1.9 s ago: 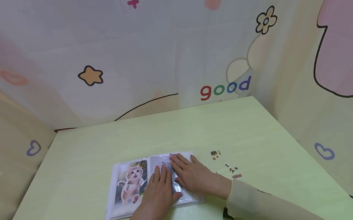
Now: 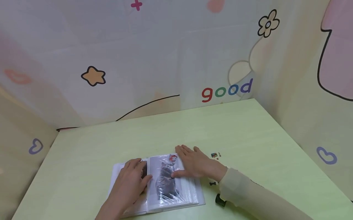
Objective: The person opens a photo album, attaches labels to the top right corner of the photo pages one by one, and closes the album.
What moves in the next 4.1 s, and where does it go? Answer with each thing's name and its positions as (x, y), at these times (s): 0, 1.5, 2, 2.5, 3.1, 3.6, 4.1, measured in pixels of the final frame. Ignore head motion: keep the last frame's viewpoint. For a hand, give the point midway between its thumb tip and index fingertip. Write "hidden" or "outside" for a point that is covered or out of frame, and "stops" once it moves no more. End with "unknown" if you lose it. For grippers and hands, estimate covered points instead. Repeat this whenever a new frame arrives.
left hand: (153, 166) (128, 165) (128, 165) (128, 165) (128, 168) (127, 169) (125, 163)

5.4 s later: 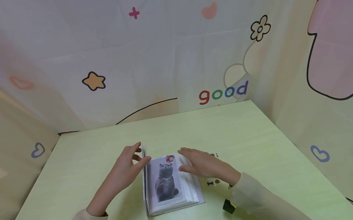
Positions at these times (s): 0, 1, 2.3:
left hand: (149, 147) (174, 175) (183, 183)
right hand: (181, 156) (180, 165) (185, 170)

